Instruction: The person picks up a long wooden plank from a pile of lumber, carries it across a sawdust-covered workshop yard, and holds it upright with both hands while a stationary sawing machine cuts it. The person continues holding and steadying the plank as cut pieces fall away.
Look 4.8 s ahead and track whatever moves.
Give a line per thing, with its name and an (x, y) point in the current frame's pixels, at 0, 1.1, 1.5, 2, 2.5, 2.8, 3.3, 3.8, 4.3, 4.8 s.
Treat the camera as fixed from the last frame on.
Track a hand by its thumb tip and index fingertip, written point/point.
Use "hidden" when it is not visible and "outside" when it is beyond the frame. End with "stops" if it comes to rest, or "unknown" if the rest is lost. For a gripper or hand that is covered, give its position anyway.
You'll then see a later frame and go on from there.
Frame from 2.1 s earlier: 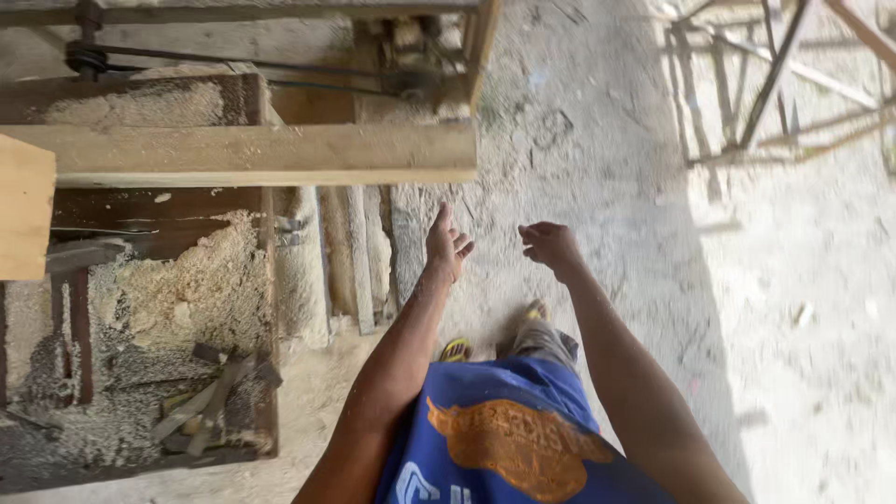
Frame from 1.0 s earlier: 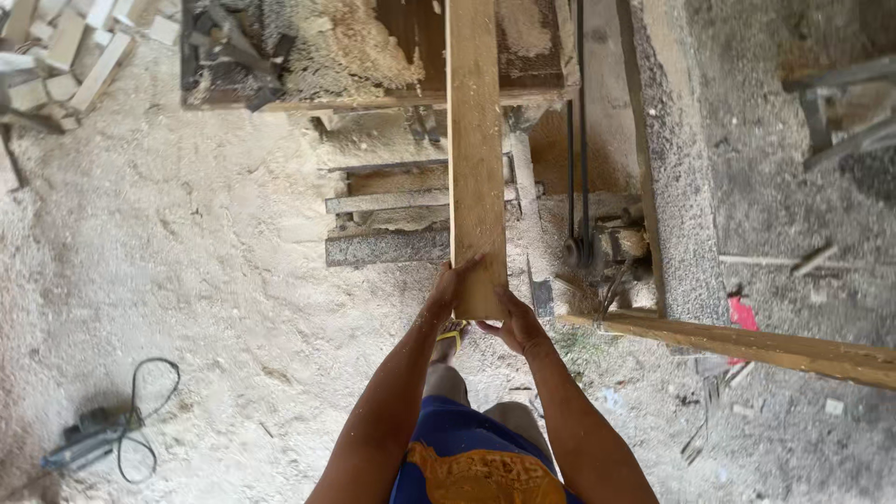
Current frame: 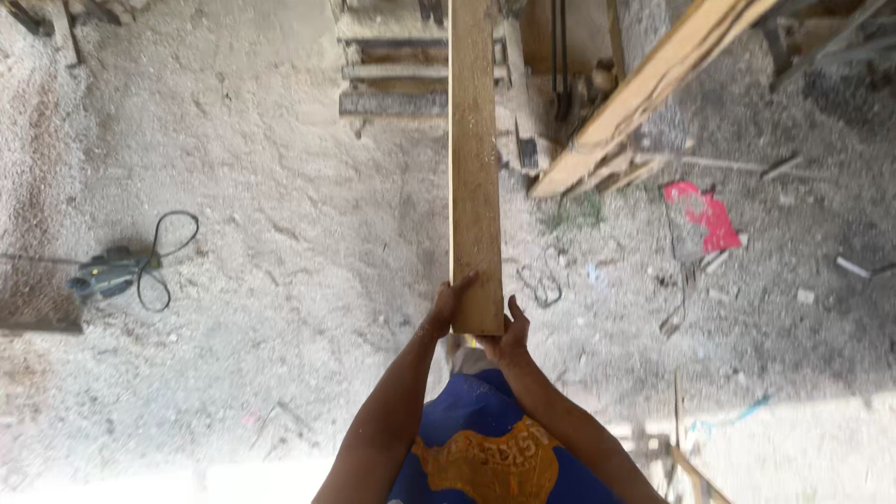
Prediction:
long wooden plank: (475, 165) (472, 330) (461, 401) (465, 408) (469, 386) (459, 413) (463, 387) (479, 371) (483, 362) (487, 365)
left hand: (476, 271)/(474, 281) (472, 410)/(481, 407) (461, 477)/(472, 458) (468, 496)/(480, 476) (476, 480)/(482, 454) (465, 503)/(472, 473) (471, 476)/(473, 456) (513, 465)/(451, 448) (520, 461)/(458, 442) (526, 470)/(467, 445)
right hand: (514, 295)/(479, 296) (494, 493)/(478, 474) outside outside outside outside outside unknown

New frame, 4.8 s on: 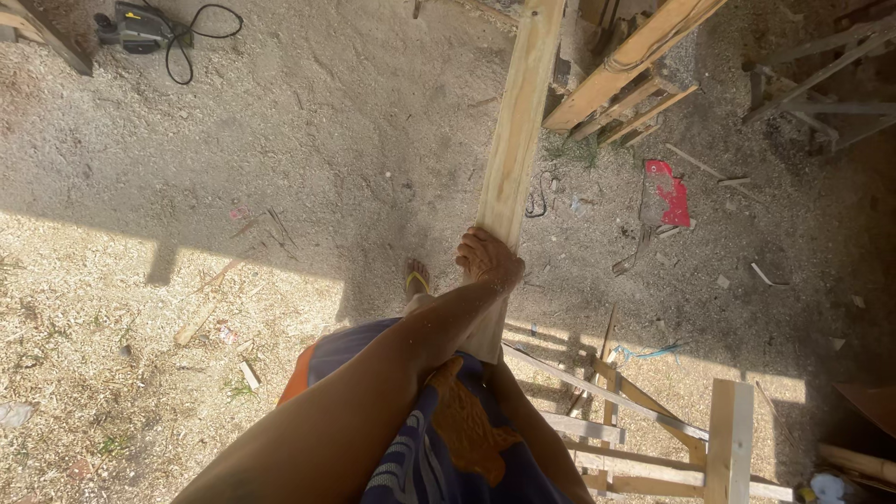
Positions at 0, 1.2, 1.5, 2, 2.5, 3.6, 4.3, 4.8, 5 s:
long wooden plank: (508, 168) (465, 202) (458, 210) (451, 216) (449, 205) (471, 191) (499, 206) stops
left hand: (511, 264)/(468, 233) (460, 271)/(467, 266) (455, 272)/(464, 264) (445, 275)/(450, 265) (428, 259)/(422, 268) (477, 305)/(431, 281) (491, 316)/(457, 268) (488, 311)/(450, 265) (497, 309)/(445, 266)

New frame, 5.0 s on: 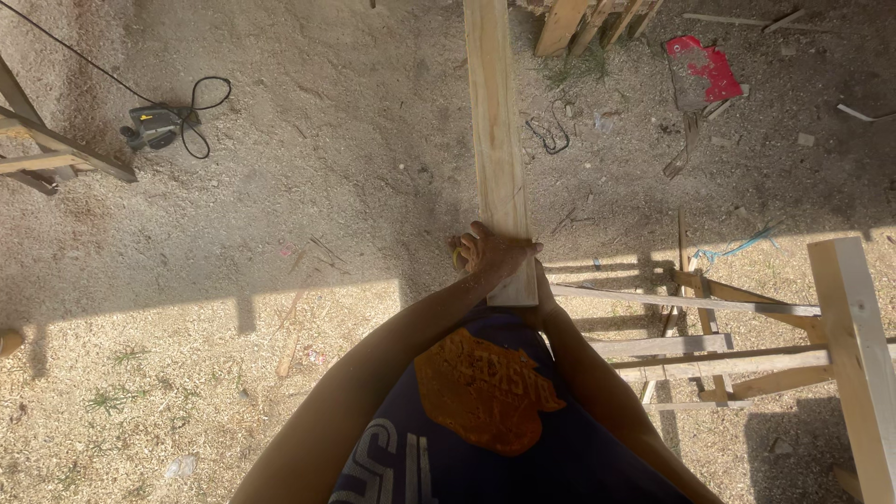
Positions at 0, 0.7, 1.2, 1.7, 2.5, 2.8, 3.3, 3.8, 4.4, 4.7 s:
long wooden plank: (498, 148) (471, 135) (473, 168) (471, 160) (448, 144) (435, 142) (439, 141) (447, 151) stops
left hand: (537, 251)/(473, 229) (476, 247)/(482, 247) (477, 235)/(484, 242) (506, 239)/(455, 240) (445, 242)/(463, 245) (427, 238)/(442, 242) (434, 242)/(446, 245) (445, 243)/(454, 254) stops
right hand: (532, 252)/(493, 257) (513, 251)/(483, 279) (514, 251)/(485, 262) (512, 254)/(488, 261) (464, 244)/(458, 250) (439, 247)/(444, 251) (444, 249)/(442, 266) (453, 252)/(449, 268) stops

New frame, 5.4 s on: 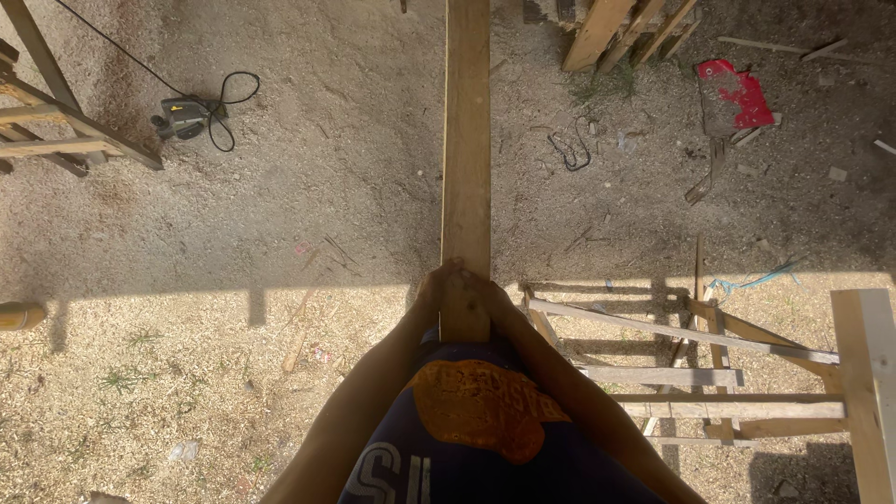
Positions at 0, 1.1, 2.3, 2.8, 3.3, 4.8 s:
long wooden plank: (466, 168) (471, 209) (473, 192) (488, 170) (502, 173) (506, 146)
left hand: (456, 260)/(467, 272) (478, 230)/(455, 233) (470, 238)/(471, 240) (505, 239)/(460, 246) (497, 280)/(499, 279) (507, 245)/(501, 250)
right hand: (466, 272)/(459, 285) (467, 270)/(459, 270) (473, 271)/(464, 280) (511, 260)/(486, 267) (525, 276)/(495, 281) (530, 246)/(504, 249)

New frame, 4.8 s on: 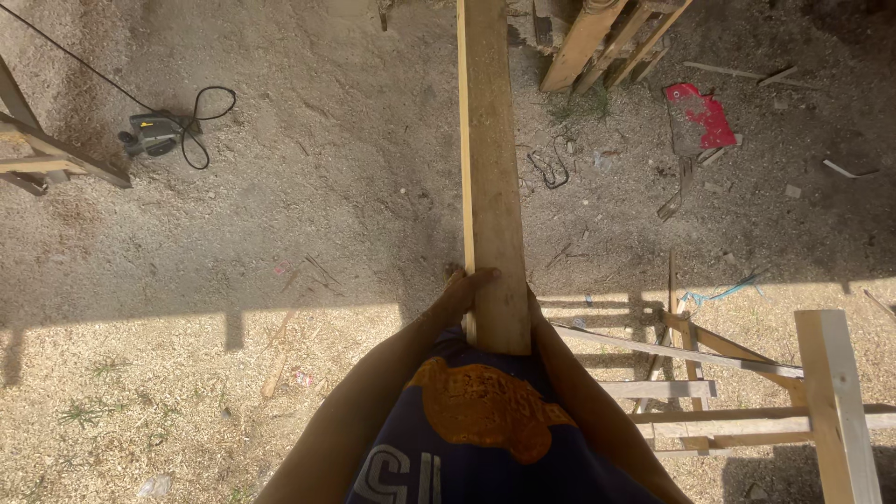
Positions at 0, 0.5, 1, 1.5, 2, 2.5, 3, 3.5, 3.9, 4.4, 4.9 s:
long wooden plank: (491, 174) (485, 174) (485, 174) (483, 171) (475, 173) (473, 168) (474, 162) (483, 157) (478, 157) (477, 147) (483, 145)
left hand: (494, 272)/(487, 275) (487, 265)/(486, 269) (490, 269)/(482, 272) (487, 263)/(480, 270) (477, 269)/(470, 268) (472, 268)/(473, 272) (474, 262)/(472, 270) (486, 257)/(475, 261) (480, 255)/(470, 259) (476, 244)/(466, 253) (484, 239)/(479, 251)

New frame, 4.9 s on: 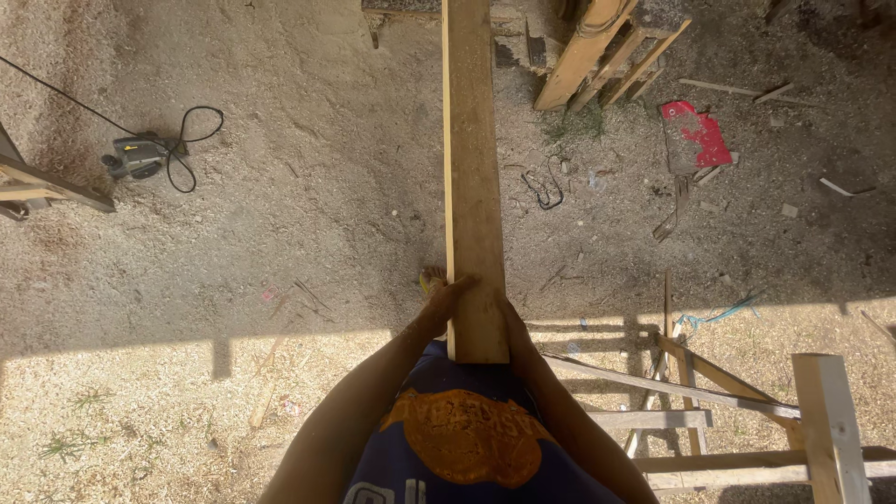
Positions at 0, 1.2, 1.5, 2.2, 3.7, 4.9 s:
long wooden plank: (472, 179) (466, 174) (467, 168) (467, 158) (467, 122) (466, 115)
left hand: (473, 276)/(469, 285) (465, 267)/(461, 279) (466, 261)/(460, 275) (468, 248)/(462, 262) (467, 218)/(459, 233) (468, 229)/(463, 242)
right hand: (502, 295)/(475, 300) (496, 283)/(475, 293) (498, 277)/(474, 286) (498, 264)/(475, 275) (496, 234)/(471, 247) (498, 221)/(474, 239)

